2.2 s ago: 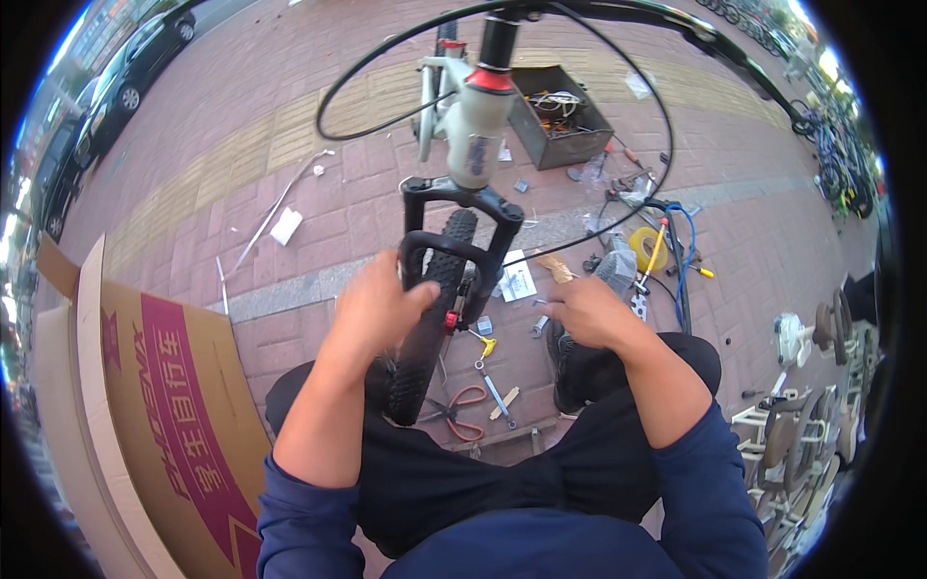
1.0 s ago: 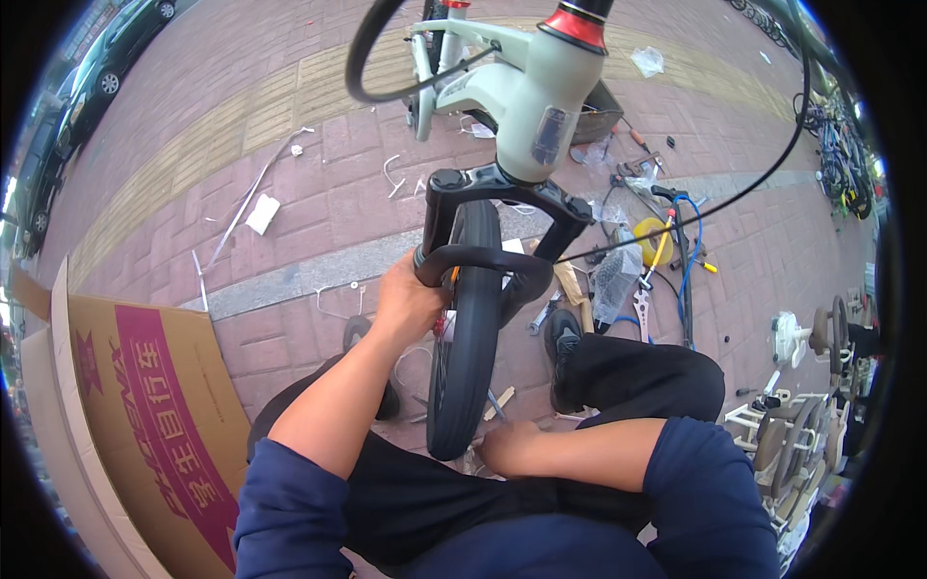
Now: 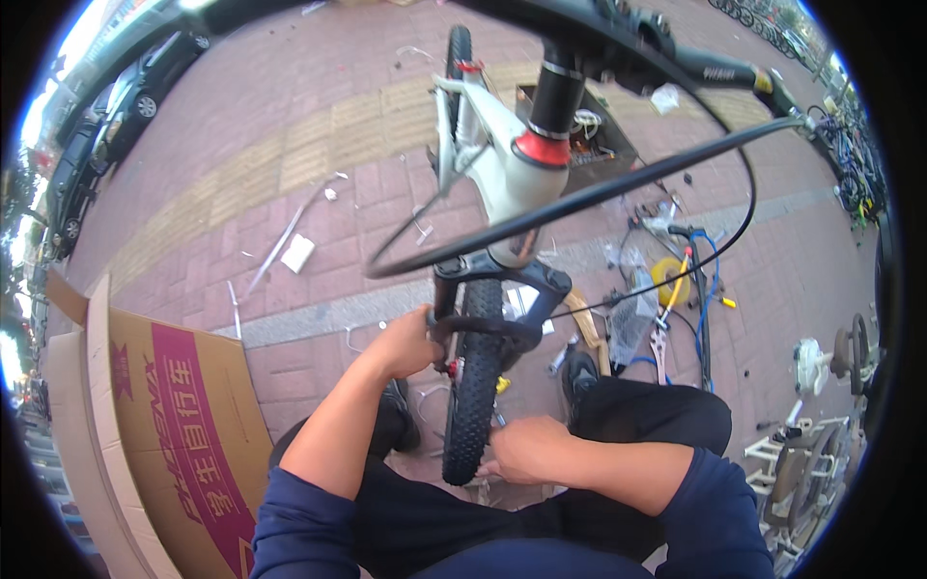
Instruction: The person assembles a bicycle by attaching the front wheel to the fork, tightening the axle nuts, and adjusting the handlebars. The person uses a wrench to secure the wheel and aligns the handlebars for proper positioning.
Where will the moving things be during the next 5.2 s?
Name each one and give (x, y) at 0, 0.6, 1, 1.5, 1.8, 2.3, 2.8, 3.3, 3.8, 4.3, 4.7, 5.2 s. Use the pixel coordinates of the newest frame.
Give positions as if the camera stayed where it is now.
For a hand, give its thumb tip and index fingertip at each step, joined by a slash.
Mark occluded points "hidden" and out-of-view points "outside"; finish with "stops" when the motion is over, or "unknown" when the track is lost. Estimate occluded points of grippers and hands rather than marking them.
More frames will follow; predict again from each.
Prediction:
pale green bicycle: (519, 210) (506, 205) (497, 192) (505, 191) (515, 194) (500, 156) (488, 163) (497, 168) (496, 196) (463, 187) (441, 175) (465, 169)
left hand: (437, 339)/(435, 312) (146, 5)/(167, 6) outside (418, 346)/(402, 308) (456, 339)/(449, 326) (451, 331)/(447, 323) (448, 330)/(444, 325) (446, 334)/(442, 327) (451, 354)/(424, 346) (400, 374)/(397, 309) (356, 327)/(366, 273) (454, 360)/(442, 331)
right hand: (492, 470)/(507, 451) (486, 461)/(509, 439) (488, 463)/(505, 441) (479, 446)/(503, 425) (459, 414)/(471, 410) (507, 492)/(509, 486) (513, 487)/(508, 476) (513, 486)/(509, 475) (496, 485)/(498, 476) (457, 465)/(459, 461) (490, 373)/(492, 371) (482, 334)/(482, 333)

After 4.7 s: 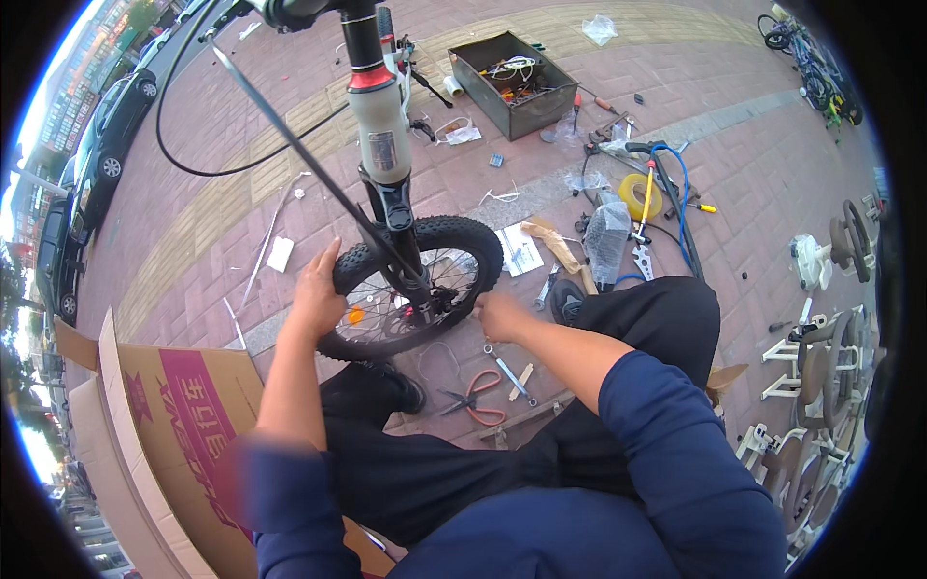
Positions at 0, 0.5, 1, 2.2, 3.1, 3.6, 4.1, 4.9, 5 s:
pale green bicycle: (382, 142) (403, 132) (428, 116) (445, 111) (435, 115) (424, 116) (452, 105) (461, 89) (460, 90)
left hand: (335, 294)/(333, 243) (433, 307)/(418, 284) (443, 305)/(441, 287) (447, 302)/(442, 285) (443, 305)/(433, 289) (345, 276)/(315, 257) (374, 268)/(351, 270) (377, 263)/(358, 267) (378, 261)/(359, 266)
right hand: (476, 318)/(479, 317) (458, 280)/(459, 280) (466, 280)/(468, 285) (472, 277)/(469, 282) (466, 287)/(471, 299) (484, 301)/(486, 290) (484, 302)/(477, 300) (485, 293)/(479, 292) (489, 292)/(483, 290)

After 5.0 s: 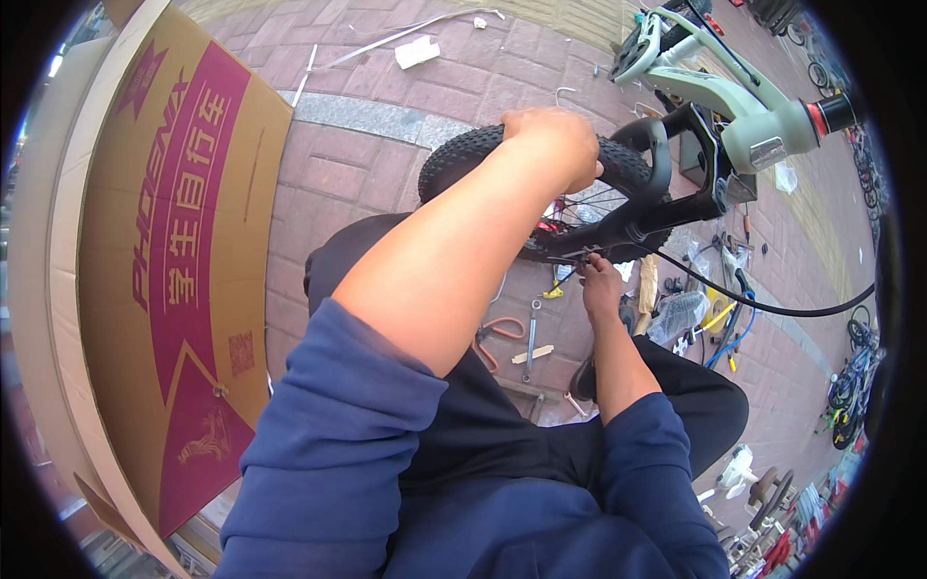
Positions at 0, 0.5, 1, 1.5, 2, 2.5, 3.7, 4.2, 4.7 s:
pale green bicycle: (756, 142) (759, 145) (758, 144) (757, 142) (761, 163) (739, 173) (760, 164) (789, 189) (741, 183)
small metal hex key: (579, 258) (580, 259) (566, 271) (562, 268) hidden hidden hidden hidden hidden
left hand: (596, 169)/(560, 149) (595, 168)/(560, 147) (590, 172)/(564, 147) (595, 177)/(563, 148) (625, 251)/(573, 221) (628, 283)/(577, 253) (625, 227)/(625, 205) (606, 237)/(610, 214) (600, 238)/(602, 212)
right hand: (584, 263)/(579, 257) (583, 257)/(578, 256) (581, 256)/(570, 263) (580, 256)/(566, 267) (575, 253)/(576, 246) (579, 249)/(588, 240) unknown

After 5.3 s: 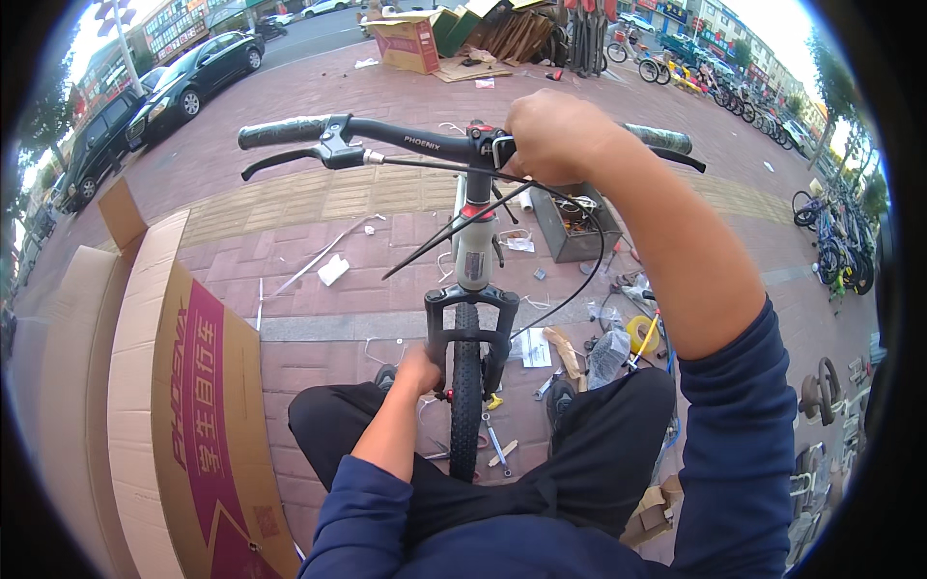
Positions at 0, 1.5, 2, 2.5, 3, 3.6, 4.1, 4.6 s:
pale green bicycle: (474, 253) (491, 247) (505, 262) (495, 256) (494, 253) (493, 252) (488, 237) (472, 178)
small metal hex key: (500, 149) (524, 135) (544, 153) (523, 143) (525, 136) (522, 136) (514, 125) hidden
left hand: (436, 365)/(428, 350) (499, 395)/(490, 388) (502, 429)/(490, 407) (496, 416)/(489, 402) (496, 403)/(488, 395) (496, 402)/(489, 390) (497, 374)/(485, 361) (488, 282)/(474, 280)
right hand: (514, 170)/(527, 148) (540, 162)/(558, 140) (555, 174)/(577, 157) (532, 168)/(552, 145) (536, 148)/(561, 138) (526, 149)/(549, 134) (525, 140)/(546, 124) (506, 106)/(512, 95)

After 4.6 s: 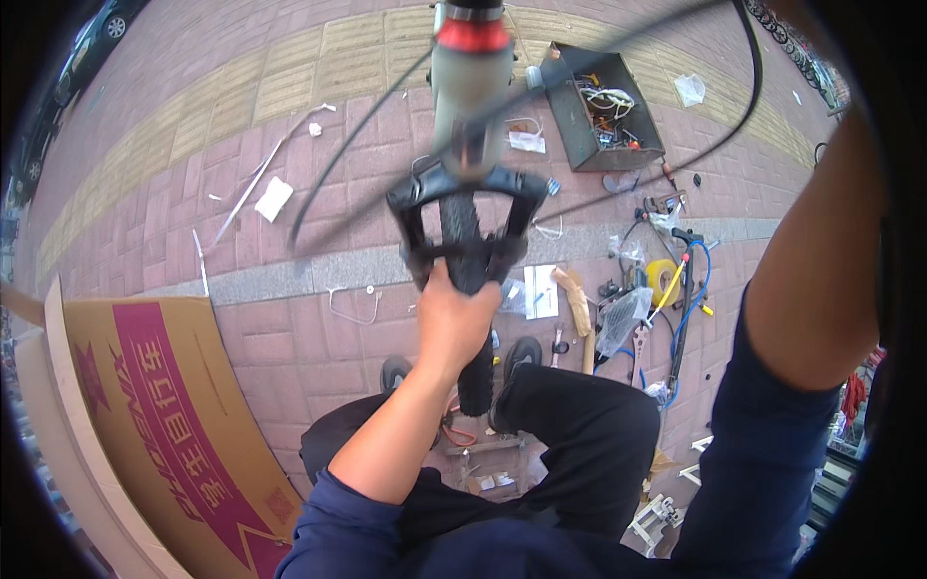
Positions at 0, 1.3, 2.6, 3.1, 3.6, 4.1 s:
pale green bicycle: (471, 116) (477, 95) (569, 82) (584, 92) (542, 78) (513, 75)
right hand: outside (605, 280)/(621, 237) (650, 279)/(659, 244) (650, 262)/(639, 252) (618, 244)/(606, 239) (605, 254)/(608, 227)

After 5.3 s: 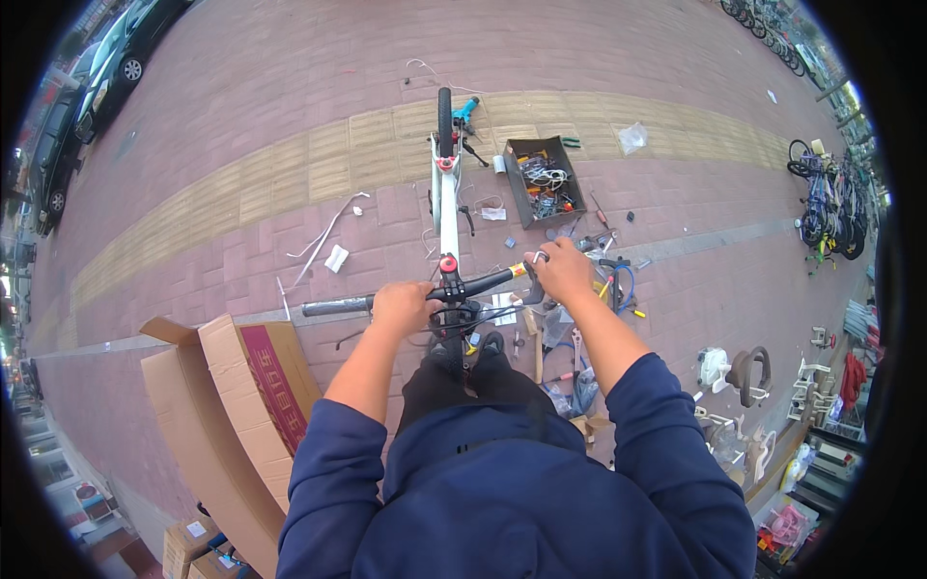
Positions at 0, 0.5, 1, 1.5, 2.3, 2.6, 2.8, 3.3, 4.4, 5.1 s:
small metal hex key: (539, 258) (542, 271) (547, 282) (549, 282) (544, 286) (547, 285) (545, 281) (537, 279) (456, 253) (450, 226)
left hand: (437, 304)/(427, 292) (343, 275)/(334, 293) (346, 265)/(336, 281) (350, 268)/(341, 285) (349, 265)/(338, 280) (349, 264)/(339, 280) (348, 269)/(338, 283) (445, 305)/(433, 256) (449, 264)/(448, 254) (450, 265)/(448, 276)
right hand: (530, 259)/(543, 253) (534, 269)/(547, 266) (539, 281)/(552, 280) (544, 281)/(555, 280) (541, 283)/(555, 284) (542, 282)/(553, 281) (539, 278)/(553, 279) (528, 278)/(543, 280) (463, 258)/(467, 255) (441, 220)/(444, 224)

